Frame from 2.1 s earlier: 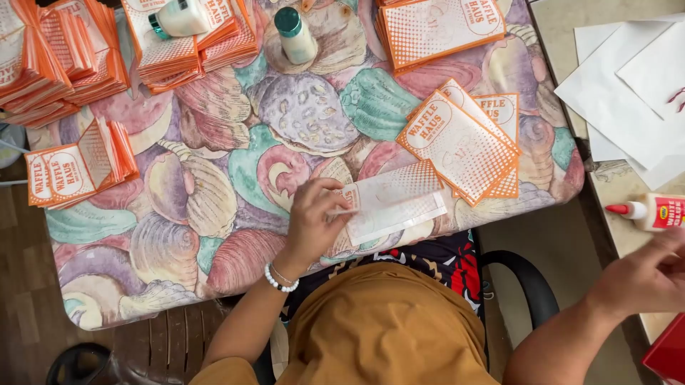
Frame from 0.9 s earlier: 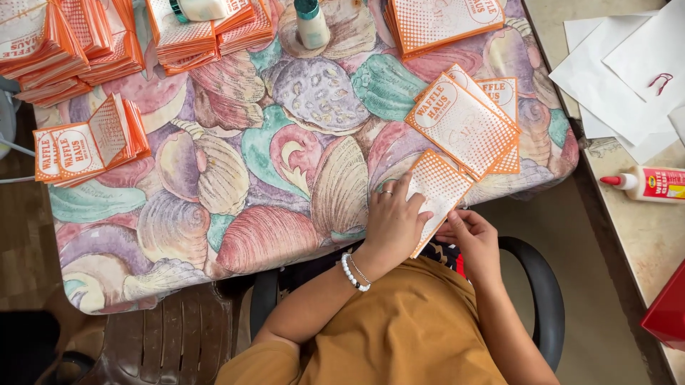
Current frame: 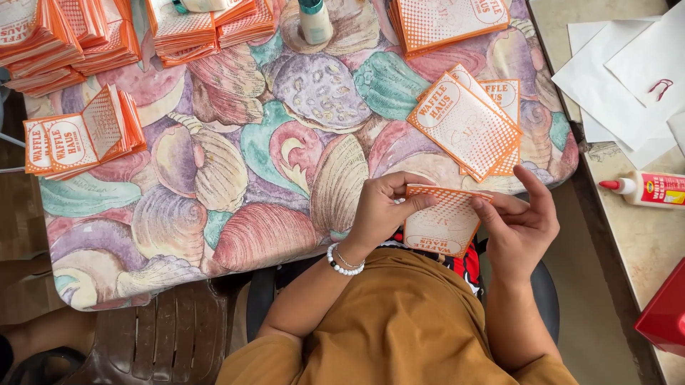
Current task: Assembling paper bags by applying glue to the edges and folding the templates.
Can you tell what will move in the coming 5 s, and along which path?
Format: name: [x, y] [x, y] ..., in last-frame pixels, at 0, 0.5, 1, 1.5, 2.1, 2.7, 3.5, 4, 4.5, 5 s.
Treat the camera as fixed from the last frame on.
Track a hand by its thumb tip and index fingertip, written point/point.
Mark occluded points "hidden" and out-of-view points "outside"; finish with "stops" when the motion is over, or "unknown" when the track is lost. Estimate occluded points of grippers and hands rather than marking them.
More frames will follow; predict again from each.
orange and white paper bag: [443, 219] [443, 222] [439, 233] [434, 228] [428, 229] [443, 222] [440, 201] [449, 209] stops
left hand: [434, 201]/[431, 184] [423, 197]/[422, 189] [416, 198]/[418, 192] [430, 210]/[430, 205] [424, 211]/[421, 204] [415, 201]/[411, 201] [404, 184]/[402, 186] [407, 192]/[404, 189] stops
right hand: [478, 201]/[521, 167] [477, 197]/[517, 169] [474, 207]/[504, 185] [446, 212]/[489, 172] [452, 212]/[504, 160] [480, 197]/[535, 141] [485, 191]/[512, 157] [497, 195]/[544, 151] [506, 192]/[557, 159] [506, 195]/[564, 157]

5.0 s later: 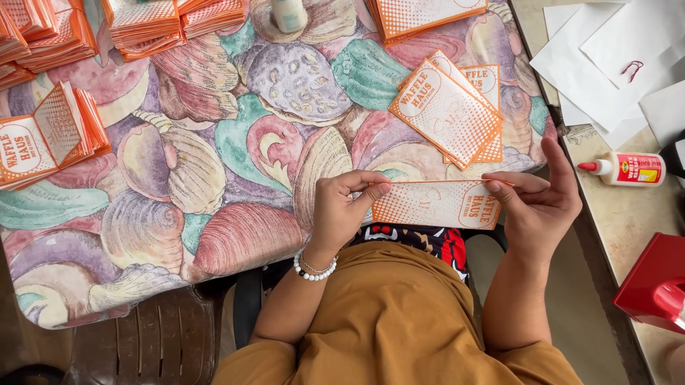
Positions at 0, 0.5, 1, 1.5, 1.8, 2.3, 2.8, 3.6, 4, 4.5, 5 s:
orange and white paper bag: [437, 203] [432, 200] [402, 186] [382, 169] [364, 167] [390, 138] [420, 85] [463, 110] [465, 96] stops
left hand: [389, 186]/[387, 181] [390, 181]/[386, 181] [373, 164]/[377, 161] [345, 152]/[344, 152] [326, 148]/[325, 142] [340, 135]/[339, 133] [402, 128]/[399, 133] [433, 142]/[419, 124] [423, 87]/[426, 123] [461, 103]/[430, 53] [434, 83]/[439, 88]
right hand: [489, 182]/[545, 141] [496, 169]/[521, 138] [413, 162]/[417, 161] [492, 138]/[488, 126] [485, 120]/[457, 101] [492, 138]/[473, 144] [528, 133]/[526, 134] [483, 113]/[479, 118] [500, 91]/[470, 129] [534, 84]/[444, 62] [524, 131]/[488, 50]

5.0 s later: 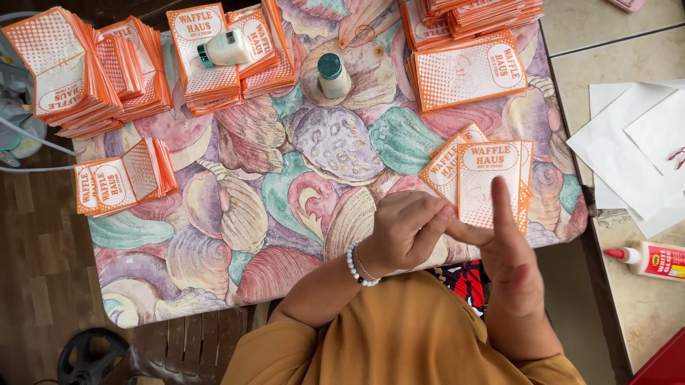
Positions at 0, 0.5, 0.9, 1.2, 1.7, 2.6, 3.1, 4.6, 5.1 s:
orange and white paper bag: [488, 184] [488, 184] [488, 184] [488, 184] [488, 184] [490, 155] [476, 166] [468, 83] hidden
small bunch of orange and white paper bags: [446, 168] [446, 168] [446, 168] [446, 168] [446, 168] [493, 129] [478, 158] hidden hidden
thick stack of orange and white paper bags: [470, 72] [470, 72] [470, 72] [470, 72] [470, 72] [470, 72] [470, 72] [466, 88] [449, 109]
left hand: [450, 209]/[455, 212] [455, 243]/[449, 244] [448, 248]/[432, 234] [421, 223]/[438, 221] [348, 193]/[343, 184] [466, 174]/[445, 109] [454, 164]/[453, 143] [426, 88]/[424, 58] [408, 119]/[409, 98]
right hand: [523, 274]/[504, 181] [455, 278]/[486, 195] [441, 260]/[460, 209] [430, 235]/[447, 212] [584, 173]/[549, 194] [474, 166]/[510, 136] [475, 172]/[503, 137] [486, 80]/[500, 87] [463, 120]/[488, 82]

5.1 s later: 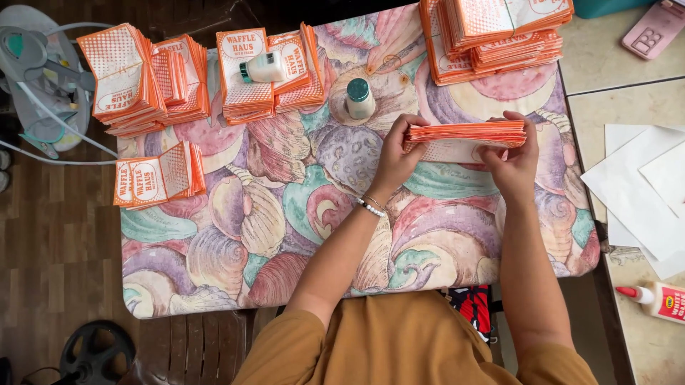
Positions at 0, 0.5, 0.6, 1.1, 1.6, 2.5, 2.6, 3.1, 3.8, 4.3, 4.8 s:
thick stack of orange and white paper bags: [466, 139] [467, 141] [467, 141] [468, 140] [468, 140] [463, 159] [462, 159] [454, 159] [453, 158] [460, 157] [452, 153]
left hand: [426, 145]/[429, 126] [432, 155]/[429, 122] [439, 152]/[428, 123] [423, 132]/[431, 127] [423, 130]/[430, 126] [433, 203]/[454, 122] [422, 194]/[455, 122] [427, 193]/[450, 120] [430, 191]/[447, 118] [465, 187]/[457, 129] [454, 176]/[440, 133]
right hand: [479, 150]/[505, 117] [481, 162]/[508, 112] [480, 162]/[510, 111] [479, 161]/[513, 109] [471, 157]/[513, 109] [482, 167]/[512, 128] [481, 163]/[525, 124] [463, 196]/[452, 111] [449, 180]/[453, 129] [444, 182]/[436, 154] [453, 169]/[456, 140]

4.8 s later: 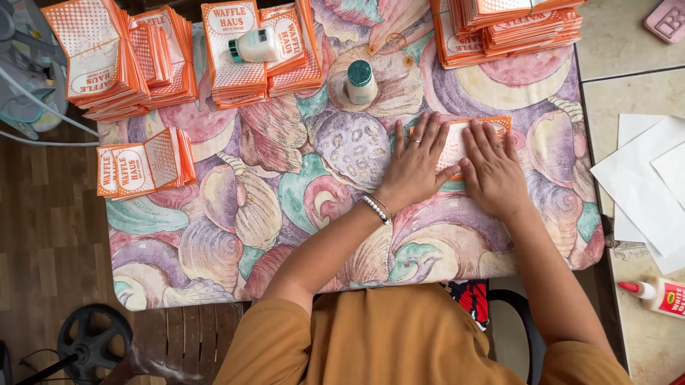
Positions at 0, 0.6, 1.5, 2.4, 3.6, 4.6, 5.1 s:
thick stack of orange and white paper bags: [460, 145] [461, 144] [473, 151] [480, 151] [453, 139] [347, 154] [346, 156]
left hand: [461, 169]/[447, 123] [459, 166]/[438, 121] [464, 180]/[449, 121] [464, 188]/[451, 121] [434, 146]/[427, 136] [335, 146]/[330, 142] [331, 146]/[330, 145]
right hand: [460, 161]/[464, 130] [451, 163]/[455, 124] [473, 145]/[483, 120] [461, 152]/[471, 128] [440, 162]/[461, 114] [365, 164]/[361, 150] [359, 164]/[361, 158]

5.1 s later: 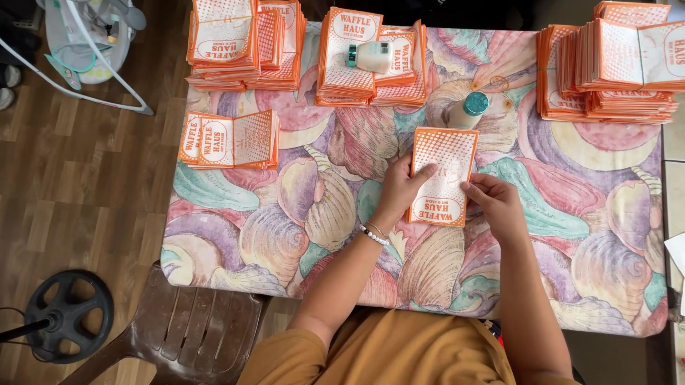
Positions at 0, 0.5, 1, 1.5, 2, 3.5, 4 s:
thick stack of orange and white paper bags: [442, 176] [446, 107] [439, 8] [412, 52] stops
small white bottle with green cap: [370, 57] [370, 57] [378, 57] [371, 36] [382, 41] [403, 57] [403, 57]
left hand: [435, 164]/[428, 163] [383, 78]/[374, 59] [369, 73]/[373, 43] [371, 54]/[366, 25] [378, 60]/[379, 29] [429, 204]/[431, 194] [452, 171]/[445, 143]
right hand: [460, 186]/[460, 182] [474, 117]/[474, 125] [461, 20]/[460, 21] [434, 63]/[431, 62] [428, 64]/[420, 71] [646, 301]/[648, 318] [652, 75]/[684, 38]

